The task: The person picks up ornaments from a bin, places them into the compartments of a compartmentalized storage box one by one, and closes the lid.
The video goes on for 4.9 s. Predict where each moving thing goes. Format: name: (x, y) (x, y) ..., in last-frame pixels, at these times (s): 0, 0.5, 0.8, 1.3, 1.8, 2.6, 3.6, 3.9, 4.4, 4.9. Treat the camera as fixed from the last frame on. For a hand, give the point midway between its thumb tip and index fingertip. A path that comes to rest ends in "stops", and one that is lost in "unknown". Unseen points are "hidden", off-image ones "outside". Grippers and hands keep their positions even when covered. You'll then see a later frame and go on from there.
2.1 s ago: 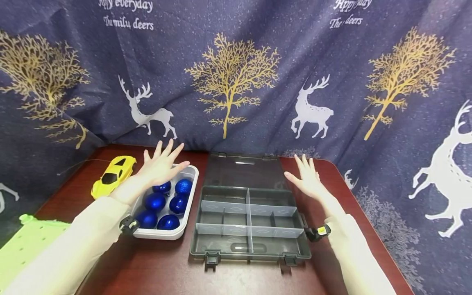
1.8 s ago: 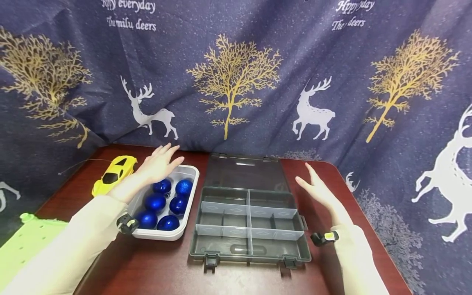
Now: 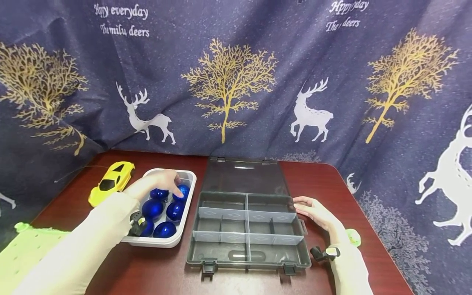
glittery blue ball ornament: (181, 193) (181, 192) (181, 192) (178, 186) (177, 172) (243, 157) (272, 192) (272, 196) (272, 200) (271, 201)
left hand: (179, 191) (180, 193) (181, 192) (177, 186) (177, 172) (242, 156) (273, 192) (273, 197) (273, 201) (273, 202)

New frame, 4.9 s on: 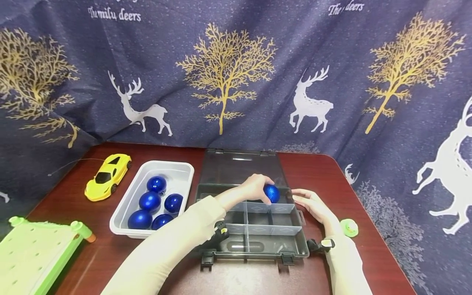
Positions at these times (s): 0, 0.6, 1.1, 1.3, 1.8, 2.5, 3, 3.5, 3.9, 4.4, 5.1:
shiny blue ball ornament: (156, 184) (156, 184) (156, 184) (156, 184) (156, 184) (156, 184) (157, 184) (156, 184) (156, 184) (161, 175) (168, 162)
left hand: (272, 194) (263, 187) (219, 168) (198, 162) (165, 162) (159, 177) (159, 181) stops

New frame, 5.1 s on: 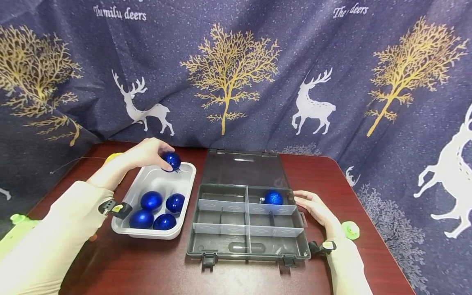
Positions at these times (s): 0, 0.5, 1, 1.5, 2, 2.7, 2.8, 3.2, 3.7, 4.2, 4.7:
shiny blue ball ornament: (171, 161) (200, 160) (219, 171) (228, 180) (228, 186) (229, 192) (229, 192) (229, 193) stops
left hand: (171, 161) (199, 159) (218, 171) (228, 181) (229, 186) (229, 191) (229, 192) (229, 193) (229, 192) (222, 170) (189, 165)

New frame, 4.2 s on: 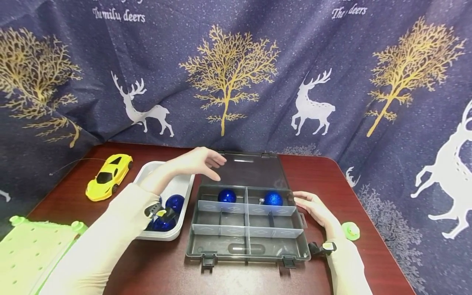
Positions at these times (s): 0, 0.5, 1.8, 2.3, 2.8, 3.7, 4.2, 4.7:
shiny blue ball ornament: (175, 204) (175, 204) (175, 204) (175, 204) (175, 204) (181, 177) (203, 171) (234, 177)
left hand: (221, 171) (188, 166) (178, 197) (177, 202) (176, 203) (179, 175) (200, 169) (234, 177)

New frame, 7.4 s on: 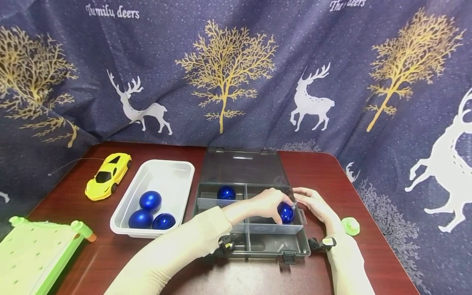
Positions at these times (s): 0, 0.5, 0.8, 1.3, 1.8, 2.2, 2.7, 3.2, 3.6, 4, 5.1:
matte blue ball ornament: (150, 201) (150, 201) (150, 201) (150, 201) (150, 201) (150, 201) (150, 201) (151, 199) (151, 200) (152, 200) (164, 184)
left hand: (287, 216) (287, 217) (285, 213) (242, 188) (187, 175) (167, 183) (160, 196) (154, 199) (151, 201) (152, 201) (164, 182)

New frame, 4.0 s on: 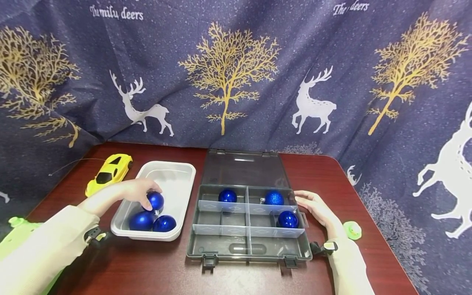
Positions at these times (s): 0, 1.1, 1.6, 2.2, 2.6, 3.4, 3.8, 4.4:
matte blue ball ornament: (153, 202) (166, 185) (179, 179) (210, 176) (237, 181) (261, 199) (260, 209) (260, 212)
left hand: (153, 203) (165, 184) (178, 178) (210, 176) (238, 182) (264, 201) (264, 210) (265, 214)

